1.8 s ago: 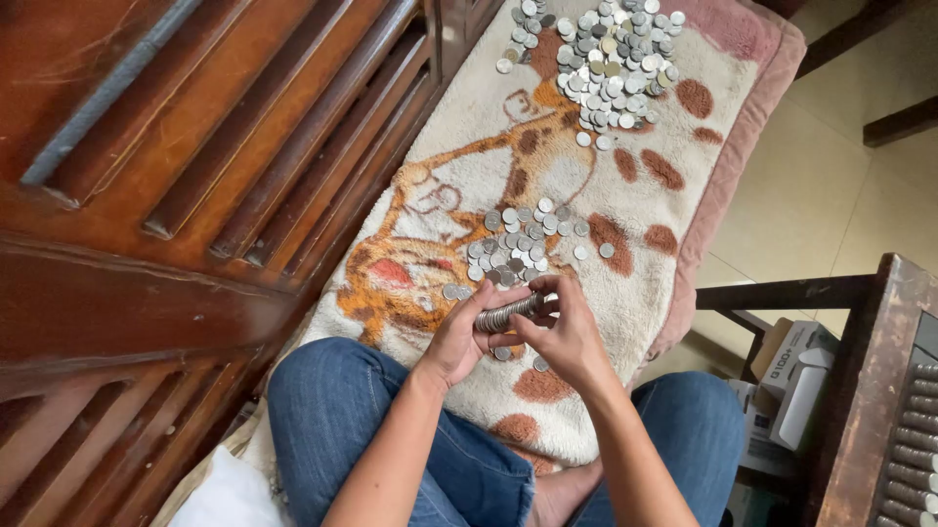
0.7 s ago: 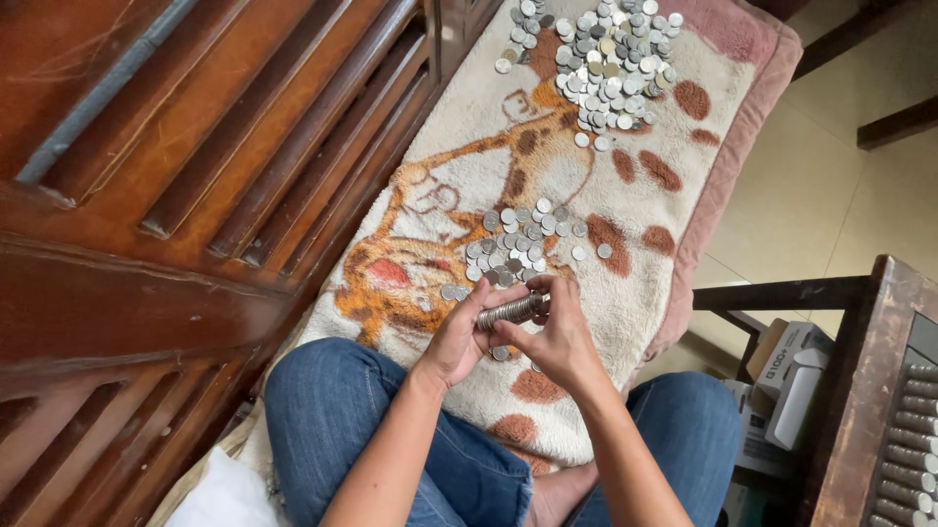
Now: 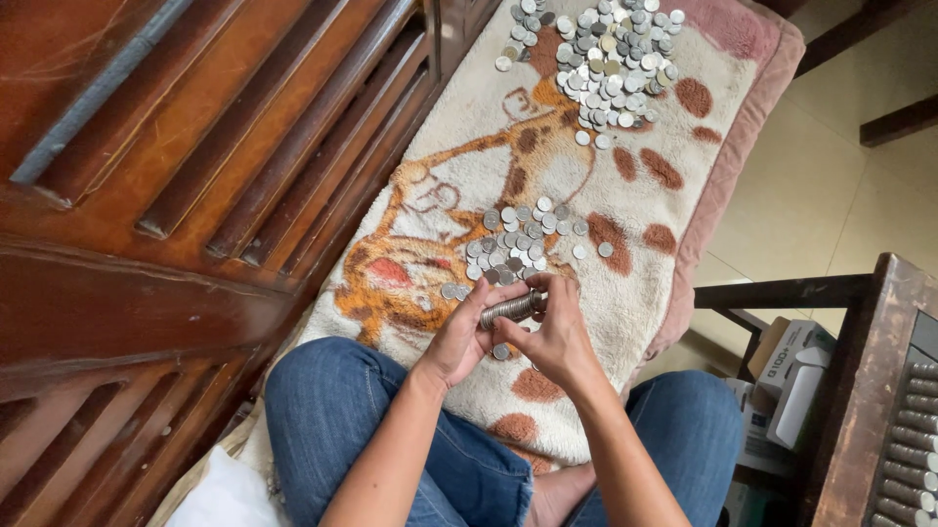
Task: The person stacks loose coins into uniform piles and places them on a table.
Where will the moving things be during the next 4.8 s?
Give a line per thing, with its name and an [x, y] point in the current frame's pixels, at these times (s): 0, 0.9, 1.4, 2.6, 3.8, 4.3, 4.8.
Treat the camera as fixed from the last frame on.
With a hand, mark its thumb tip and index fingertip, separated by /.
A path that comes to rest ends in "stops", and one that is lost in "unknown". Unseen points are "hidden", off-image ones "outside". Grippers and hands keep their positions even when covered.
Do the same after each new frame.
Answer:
stack of silver coins: [511, 309] [512, 310] [511, 310] [778, 487] outside outside hidden
left hand: [479, 278]/[523, 289] [482, 277]/[526, 286] [480, 278]/[525, 288] [467, 311]/[481, 300] [466, 317]/[480, 308] [465, 316]/[478, 307] [458, 282]/[463, 293]
right hand: [498, 326]/[534, 283] [503, 323]/[530, 282] [494, 327]/[529, 281] [751, 482]/[746, 455] outside outside [848, 520]/[859, 502]

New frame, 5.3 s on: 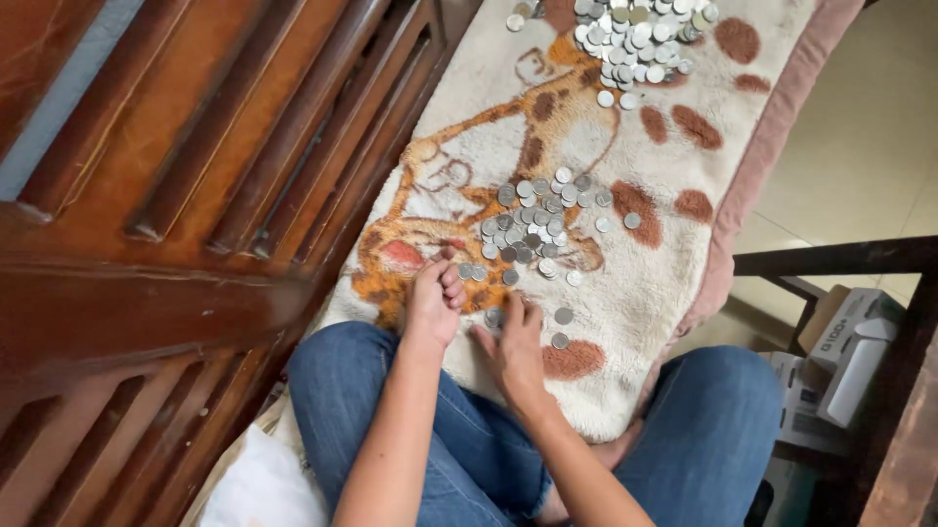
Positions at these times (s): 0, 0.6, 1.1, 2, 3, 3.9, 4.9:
stack of silver coins: hidden hidden [452, 288] [493, 299] [477, 280] [508, 288] [504, 291]
left hand: [447, 261]/[453, 252] [493, 277]/[475, 271] [449, 256]/[453, 269] [489, 269]/[501, 275] [469, 259]/[485, 242] [494, 265]/[510, 255] [495, 270]/[516, 259]
right hand: [474, 327]/[507, 293] [563, 291]/[549, 290] [504, 282]/[511, 276] [515, 291]/[503, 262] [527, 269]/[531, 253] [536, 277]/[525, 247] [520, 291]/[514, 276]

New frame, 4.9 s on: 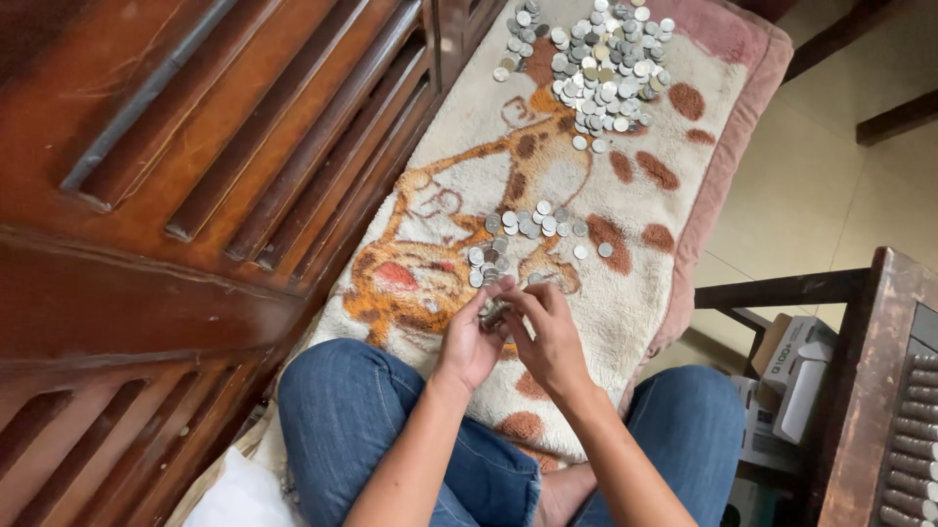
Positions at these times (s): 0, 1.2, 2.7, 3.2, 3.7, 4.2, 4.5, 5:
stack of silver coins: [492, 312] [469, 310] [500, 316] stops
left hand: [483, 293]/[502, 283] [458, 292]/[477, 289] [496, 283]/[521, 286] [498, 286]/[522, 289] [497, 285]/[521, 290] [495, 285]/[519, 290] stops
right hand: [509, 310]/[504, 296] [497, 339]/[506, 333] [519, 311]/[517, 292] [518, 319]/[521, 295] [506, 321]/[519, 296] [503, 321]/[520, 293] [500, 323]/[519, 295] [495, 320]/[519, 289]

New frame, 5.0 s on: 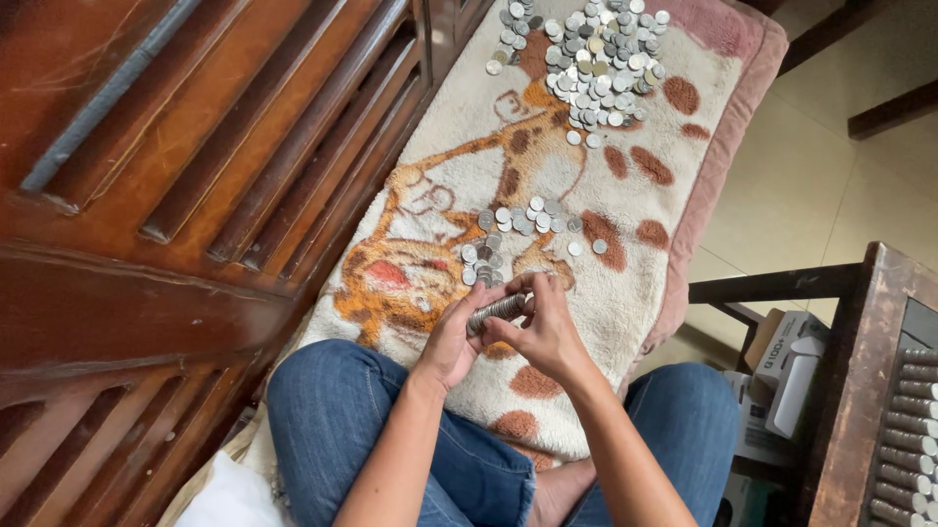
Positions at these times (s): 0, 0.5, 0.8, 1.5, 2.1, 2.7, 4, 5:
stack of silver coins: [497, 313] [497, 312] [498, 311] [497, 311] [497, 307] [696, 400] outside hidden
left hand: [485, 280]/[515, 284] [485, 279]/[517, 284] [484, 284]/[516, 285] [473, 277]/[517, 283] [478, 281]/[510, 280] [499, 312]/[515, 303] [465, 305]/[475, 302] [419, 272]/[422, 250]
right hand: [489, 319]/[513, 287] [488, 320]/[515, 287] [485, 325]/[514, 290] [484, 327]/[514, 289] [483, 316]/[500, 284] [725, 413]/[687, 369] outside [636, 425]/[628, 401]

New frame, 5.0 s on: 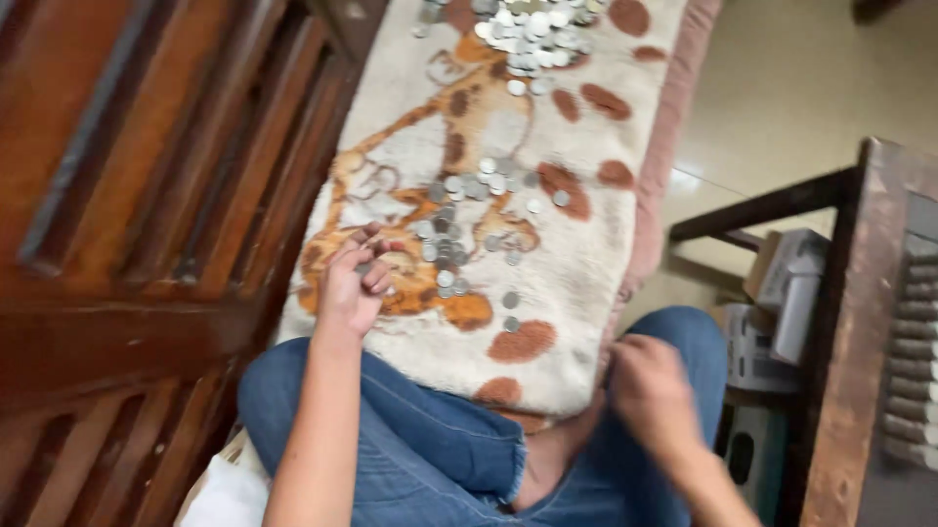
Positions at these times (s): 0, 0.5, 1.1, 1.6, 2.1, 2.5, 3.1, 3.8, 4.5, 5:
left hand: [375, 252]/[375, 230] [354, 233]/[374, 221] [471, 252]/[439, 241] [441, 255]/[453, 269] [446, 258]/[466, 251] [440, 262]/[464, 250] [433, 262]/[470, 260] [415, 266]/[427, 262] [412, 265]/[427, 253] [409, 258]/[421, 250]
right hand: [617, 371]/[607, 349] [413, 281]/[437, 257] [508, 266]/[489, 278] [490, 284]/[480, 278] [435, 298]/[454, 285] [461, 280]/[466, 272] [464, 289]/[469, 282] [442, 267]/[441, 259] [443, 255]/[452, 247] [433, 241]/[446, 228]

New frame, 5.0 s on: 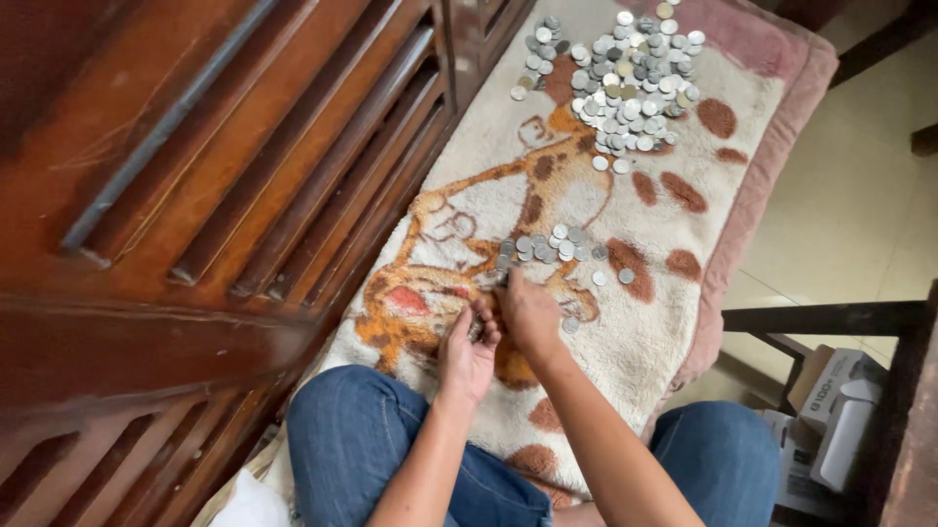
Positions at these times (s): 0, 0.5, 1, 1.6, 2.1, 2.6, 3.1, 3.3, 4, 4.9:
stack of silver coins: [476, 331] [470, 331] [471, 328] [480, 328] [483, 321] [497, 325] [499, 341] [500, 344] [505, 345] [508, 344]
left hand: [469, 306]/[482, 300] [465, 306]/[479, 300] [469, 306]/[476, 298] [473, 305]/[480, 294] [476, 302]/[488, 288] [493, 315]/[502, 300] [492, 308]/[517, 314] [491, 309]/[518, 317] [496, 312]/[521, 318] [499, 313]/[525, 319]
right hand: [494, 294]/[509, 284] [470, 319]/[479, 291] [504, 280]/[507, 264] [520, 285]/[520, 265] [506, 303]/[504, 282] [550, 314]/[537, 296] [516, 338]/[520, 315] [518, 340]/[524, 317] [518, 342]/[528, 320] [515, 346]/[531, 321]

